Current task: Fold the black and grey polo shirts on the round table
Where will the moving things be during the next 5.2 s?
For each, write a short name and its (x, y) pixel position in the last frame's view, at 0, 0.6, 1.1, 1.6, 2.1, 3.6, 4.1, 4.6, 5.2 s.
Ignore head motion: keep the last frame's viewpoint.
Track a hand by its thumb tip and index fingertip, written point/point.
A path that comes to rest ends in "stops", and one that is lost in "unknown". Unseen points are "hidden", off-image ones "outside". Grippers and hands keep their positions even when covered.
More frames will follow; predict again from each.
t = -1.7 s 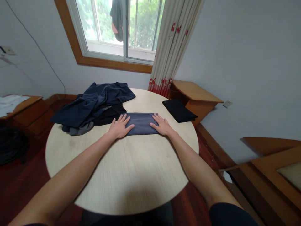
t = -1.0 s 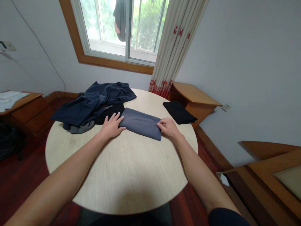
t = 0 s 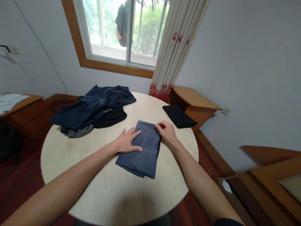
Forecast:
folded blue-grey polo shirt: (143, 147) (140, 150) (137, 148) (156, 91) (178, 111) (175, 109) stops
navy short-sleeved collared shirt: (92, 105) (92, 105) (92, 105) (92, 105) (92, 105) (89, 103) (94, 104) (129, 121) (140, 148)
left hand: (142, 150)/(141, 131) (131, 149)/(123, 143) (125, 152)/(123, 144) (126, 129)/(123, 127) (126, 131)/(125, 131) (107, 109)/(106, 105) (91, 107)/(92, 107) (138, 122)/(138, 123) (130, 132)/(134, 125)
right hand: (154, 126)/(154, 128) (156, 131)/(156, 131) (150, 130)/(151, 132) (168, 82)/(168, 81) (186, 118)/(188, 118) (145, 127)/(146, 122) (145, 128)/(146, 122) (142, 128)/(144, 116) (143, 126)/(141, 125)

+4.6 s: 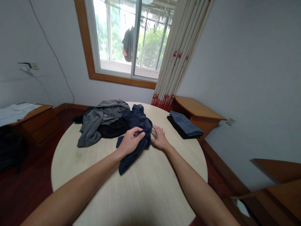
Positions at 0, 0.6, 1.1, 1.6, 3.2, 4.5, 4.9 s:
navy short-sleeved collared shirt: (137, 132) (146, 159) (141, 143) (137, 140) (129, 156) (139, 170) (140, 167)
left hand: (146, 132)/(145, 134) (136, 142)/(140, 135) (113, 123)/(118, 119) (109, 124)/(118, 121) (83, 116)/(92, 118) (110, 117)/(113, 115) (136, 141)/(135, 133)
right hand: (148, 138)/(150, 126) (149, 136)/(147, 135) (172, 125)/(170, 123) unknown

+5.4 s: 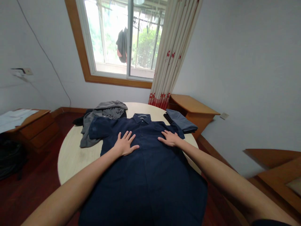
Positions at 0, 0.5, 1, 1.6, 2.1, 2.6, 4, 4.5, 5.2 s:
navy short-sleeved collared shirt: (143, 169) (143, 169) (143, 169) (142, 162) (144, 159) (143, 158) (143, 159) (143, 159) (141, 157)
left hand: (139, 145)/(135, 135) (133, 124)/(132, 121) (133, 122)/(130, 118) (134, 135)/(133, 129) (135, 135)/(134, 130) (135, 131)/(132, 124) (100, 119)/(95, 120) (120, 119)/(114, 123) (114, 114)/(112, 115)
right hand: (158, 138)/(161, 132) (148, 124)/(152, 120) (154, 119)/(158, 118) (168, 123)/(169, 121) (179, 116)/(178, 115) (146, 125)/(148, 120) (146, 131)/(146, 127) (146, 131)/(146, 127) unknown

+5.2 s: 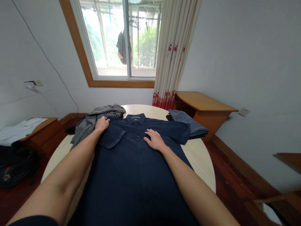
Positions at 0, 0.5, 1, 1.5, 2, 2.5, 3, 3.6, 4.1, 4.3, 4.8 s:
left hand: (109, 119)/(107, 121) (115, 136)/(115, 129) (117, 129)/(114, 123) (124, 135)/(123, 129) (123, 137)/(125, 132) (123, 137)/(126, 133) (119, 135)/(120, 129) (124, 138)/(123, 129) (113, 130)/(114, 132) (108, 129)/(109, 131) (101, 144)/(102, 140)

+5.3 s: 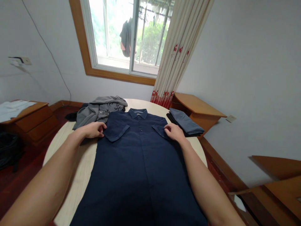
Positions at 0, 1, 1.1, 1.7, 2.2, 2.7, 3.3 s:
navy short-sleeved collared shirt: (143, 163) (142, 157) stops
left hand: (105, 136)/(107, 130) (117, 132)/(116, 125) (118, 134)/(116, 125) (129, 121)/(124, 116) (131, 114)/(127, 110) (134, 120)/(133, 115) (119, 167)/(121, 152)
right hand: (165, 131)/(164, 130) (156, 129)/(157, 126) (156, 130)/(158, 125) (153, 124)/(156, 120) (154, 118)/(157, 115) (153, 118)/(154, 115) (175, 147)/(174, 141)

